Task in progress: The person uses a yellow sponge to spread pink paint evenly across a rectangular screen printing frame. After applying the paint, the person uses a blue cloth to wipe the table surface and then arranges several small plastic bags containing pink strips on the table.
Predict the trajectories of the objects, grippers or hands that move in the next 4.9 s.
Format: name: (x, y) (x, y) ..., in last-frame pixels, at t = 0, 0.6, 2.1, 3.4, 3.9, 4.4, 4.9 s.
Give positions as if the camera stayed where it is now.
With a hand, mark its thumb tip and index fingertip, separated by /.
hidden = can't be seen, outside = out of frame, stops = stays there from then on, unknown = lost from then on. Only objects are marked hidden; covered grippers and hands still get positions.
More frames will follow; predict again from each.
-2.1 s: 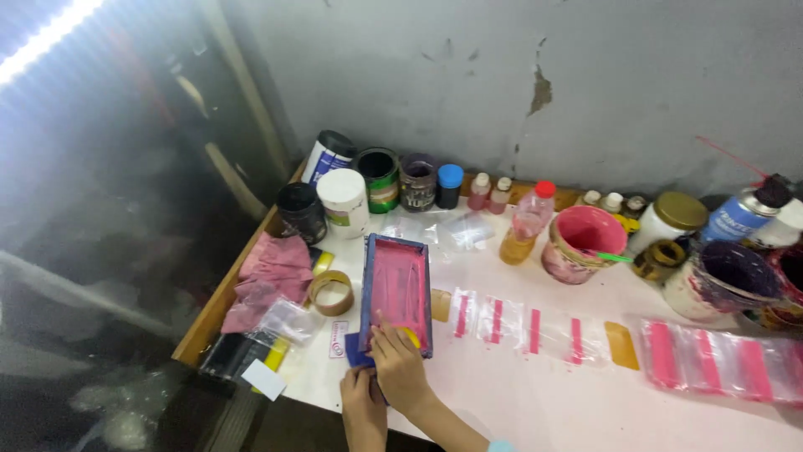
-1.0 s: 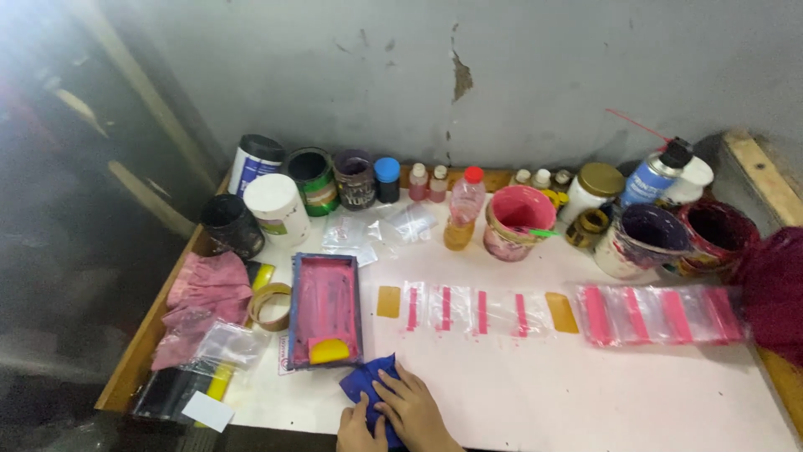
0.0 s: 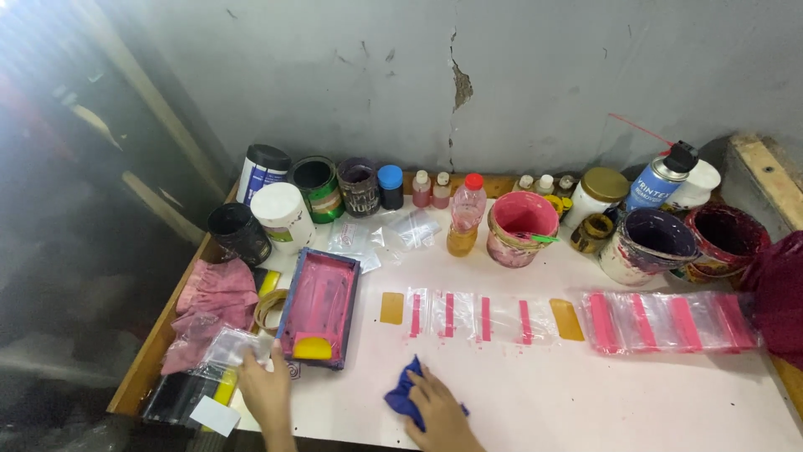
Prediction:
blue cloth: (410, 394) (427, 393) (457, 350) (483, 346) (471, 357) (531, 351) (557, 351)
strip of clear plastic bags with pink stripes: (476, 318) (475, 319) (474, 310) (492, 308) (504, 300) (523, 288) (541, 268)
left hand: (275, 343)/(248, 346) (406, 291)/(401, 290) (417, 268)/(416, 273) (455, 248)/(447, 251) (481, 238)/(475, 244) (501, 224)/(499, 231) (509, 218)/(511, 225)
right hand: (402, 418)/(407, 397) (402, 412)/(412, 366) (434, 356)/(445, 330) (455, 345)/(461, 321) (436, 367)/(437, 338) (500, 353)/(504, 329) (521, 348)/(529, 321)

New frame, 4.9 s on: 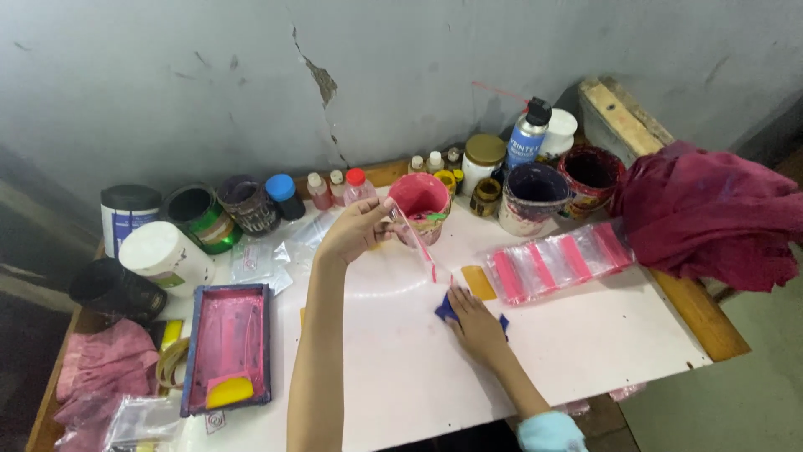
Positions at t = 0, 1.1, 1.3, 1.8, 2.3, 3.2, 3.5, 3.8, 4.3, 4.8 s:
blue cloth: (463, 315) (467, 340) (420, 355) (366, 353) (342, 371) (375, 354) (334, 395) stops
strip of clear plastic bags with pink stripes: (420, 246) (414, 229) (409, 230) (365, 239) (352, 241) (389, 236) (412, 241) (391, 280) (396, 299) (393, 307)
left hand: (393, 201)/(398, 207) (389, 186)/(388, 200) (371, 192)/(381, 202) (319, 223)/(333, 218) (309, 225)/(323, 220) (348, 203)/(361, 204) (378, 212)/(381, 219) (334, 267)/(352, 261) (321, 291)/(328, 296) (323, 292)/(321, 294)
right hand: (447, 318)/(449, 290) (452, 336)/(459, 309) (411, 354)/(407, 326) (348, 353)/(346, 324) (314, 397)/(314, 380) (369, 356)/(362, 324) (380, 330)/(339, 337) (479, 278)/(437, 258) (494, 281)/(474, 271) (477, 290)/(467, 284)

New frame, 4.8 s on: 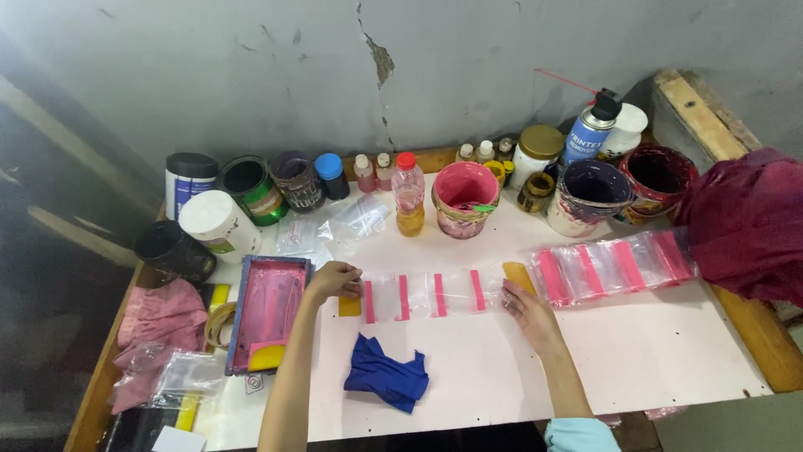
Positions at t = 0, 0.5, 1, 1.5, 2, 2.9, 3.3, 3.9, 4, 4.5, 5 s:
left hand: (363, 273)/(360, 275) (388, 282)/(380, 277) (411, 339)/(424, 312) (409, 342)/(417, 308) (357, 316)/(351, 316) (357, 316)/(353, 320) (361, 311)/(358, 314) (360, 307)/(356, 308) (361, 306)/(354, 309) (361, 300)/(357, 302) (360, 298)/(358, 297)
right hand: (518, 288)/(508, 280) (500, 296)/(503, 283) (476, 304)/(460, 295) (478, 302)/(458, 293) (436, 325)/(426, 313) stops

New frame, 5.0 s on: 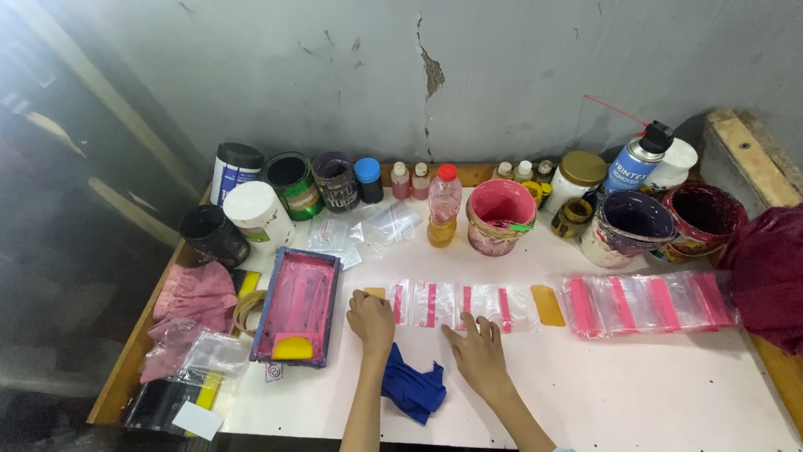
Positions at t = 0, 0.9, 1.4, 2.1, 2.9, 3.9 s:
blue cloth: (413, 385) (413, 385) (403, 370) (504, 411) (509, 399) (489, 395)
left hand: (381, 303)/(380, 302) (375, 308)/(374, 311) (391, 364)/(372, 363) (474, 379)/(480, 372) (498, 362)/(495, 328) (398, 320)/(394, 302)
right hand: (458, 342)/(446, 326) (458, 347)/(446, 332) (399, 396)/(390, 383) (537, 326)/(541, 330) (525, 339)/(522, 328) (493, 381)/(497, 360)

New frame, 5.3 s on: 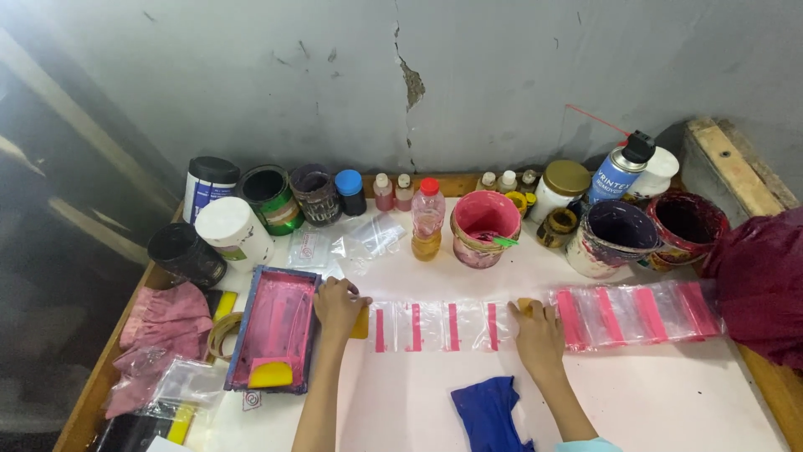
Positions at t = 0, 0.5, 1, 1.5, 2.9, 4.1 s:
blue cloth: (489, 414) (474, 413) (485, 358) (485, 362) (496, 362) (514, 375)
left hand: (369, 297)/(354, 296) (390, 289)/(396, 284) (457, 293)/(456, 277) (471, 309)/(454, 279) stops
right hand: (530, 326)/(513, 305) (459, 392)/(475, 372) (476, 346)/(474, 335) (467, 338)/(462, 332) (471, 345)/(469, 337) (468, 351)/(463, 353)

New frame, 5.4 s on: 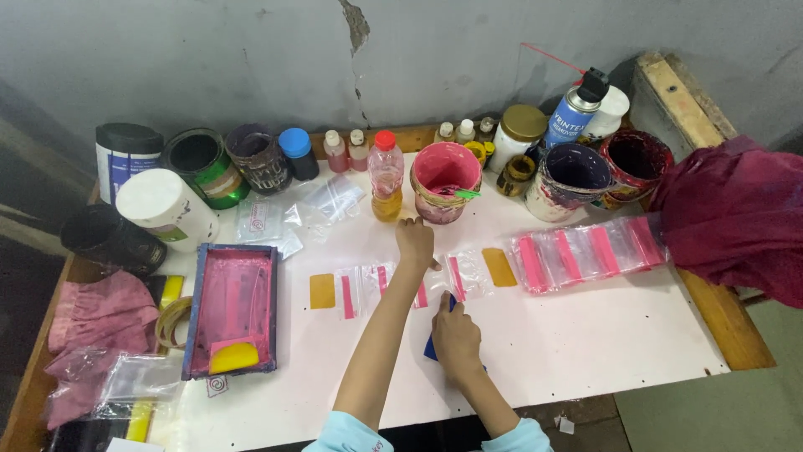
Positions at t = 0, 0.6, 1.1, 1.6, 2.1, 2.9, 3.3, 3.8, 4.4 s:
blue cloth: (439, 333) (440, 343) (432, 331) (490, 288) (445, 254) (444, 226) (512, 285) (506, 288) (500, 288)
left hand: (442, 271)/(425, 237) (441, 271)/(424, 237) (441, 270)/(422, 237) (427, 253)/(421, 232) (438, 337)/(440, 304) (439, 342)/(438, 306) (444, 294)/(454, 267) (464, 249)/(465, 249) (467, 247)/(460, 246)
right hand: (440, 316)/(449, 293) (451, 333)/(451, 309) (435, 306)/(441, 288) (496, 290)/(463, 266) (439, 279)/(435, 288) (434, 246)/(427, 246) (490, 274)/(475, 272) (486, 285)/(472, 279) (487, 303)/(475, 297)

